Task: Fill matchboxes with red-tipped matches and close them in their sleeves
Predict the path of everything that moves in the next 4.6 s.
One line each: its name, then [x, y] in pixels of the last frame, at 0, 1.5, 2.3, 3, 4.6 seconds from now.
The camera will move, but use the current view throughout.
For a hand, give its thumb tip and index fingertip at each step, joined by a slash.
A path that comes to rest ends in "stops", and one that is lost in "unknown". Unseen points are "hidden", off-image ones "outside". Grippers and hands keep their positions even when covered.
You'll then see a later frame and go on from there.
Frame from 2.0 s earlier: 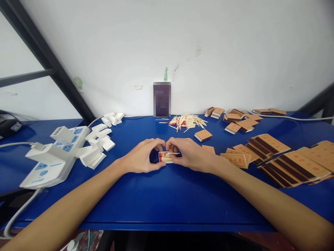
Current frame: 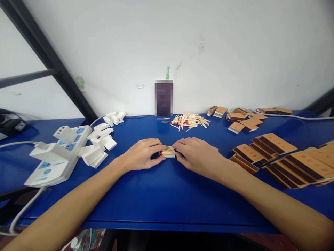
orange matchbox sleeve: hidden [181, 152] [173, 155] [252, 148] hidden
left hand: [164, 157]/[168, 151] [165, 159]/[167, 153] [168, 171]/[158, 154] [180, 164]/[180, 157] [155, 146]/[158, 143]
right hand: [177, 153]/[175, 153] [178, 159]/[174, 150] [169, 165]/[165, 153] [237, 152]/[237, 147] unknown

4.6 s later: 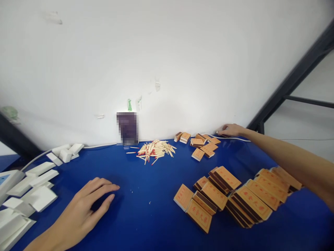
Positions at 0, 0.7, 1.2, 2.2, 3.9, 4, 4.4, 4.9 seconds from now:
orange matchbox sleeve: hidden hidden hidden hidden [179, 197] [182, 194] [169, 208] [169, 208]
left hand: [113, 197]/[118, 189] [104, 199]/[112, 195] [77, 170]/[81, 164] [75, 166]/[76, 155] [195, 191]/[191, 186] [195, 195]/[191, 187] [147, 182]/[150, 180] [87, 171]/[88, 161]

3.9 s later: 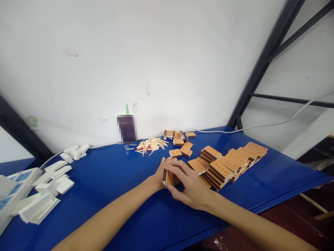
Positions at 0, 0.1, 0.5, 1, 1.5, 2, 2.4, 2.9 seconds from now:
orange matchbox sleeve: [170, 176] [172, 174] [163, 186] stops
pile of red-tipped matches: [151, 146] [151, 146] [151, 146] [151, 146] [147, 148] [147, 152] [147, 156] [147, 156]
left hand: [183, 172]/[181, 171] [183, 175]/[181, 171] [145, 168]/[148, 168] [95, 164]/[95, 158] [101, 164]/[104, 161] [106, 167]/[109, 166] [108, 168]/[110, 167] [110, 169]/[112, 169]
right hand: [170, 186]/[163, 168] [171, 182]/[166, 165] [173, 173]/[171, 170] [150, 150]/[151, 145] [146, 143]/[149, 139] [143, 150]/[145, 145] [151, 137]/[150, 137] unknown

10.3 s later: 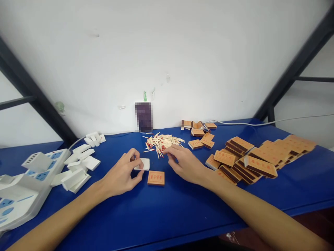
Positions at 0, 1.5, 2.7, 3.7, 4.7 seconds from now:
white matchbox tray: [143, 165] [134, 170] [139, 166] stops
left hand: [142, 171]/[141, 171] [141, 165]/[140, 165] [147, 183]/[153, 172] [149, 185]/[155, 171] [147, 182]/[157, 167]
right hand: [170, 158]/[163, 156] [172, 157]/[167, 152] [165, 166]/[160, 168] [167, 165]/[162, 168] [168, 166]/[162, 168]

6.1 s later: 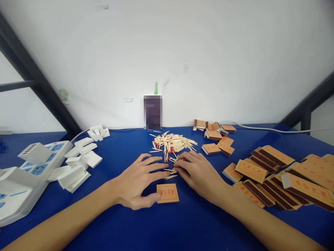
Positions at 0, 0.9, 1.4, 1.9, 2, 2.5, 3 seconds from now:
white matchbox tray: [146, 172] [146, 172] [146, 172] [146, 172] [146, 172] [146, 172] [144, 182]
small bunch of red-tipped matches: [171, 174] [172, 178] [172, 178] [168, 178] [168, 180] [167, 180] [165, 181]
left hand: [159, 197]/[173, 176] [161, 197]/[174, 178] [158, 195]/[169, 183] [156, 173]/[163, 168] [154, 160]/[157, 159] [163, 186]/[163, 182] [153, 182]/[158, 177]
right hand: [177, 167]/[176, 168] [183, 165]/[176, 164] [181, 166]/[173, 164] [173, 177]/[164, 174] [172, 181]/[163, 177] [171, 180]/[169, 180] [171, 177]/[167, 176]

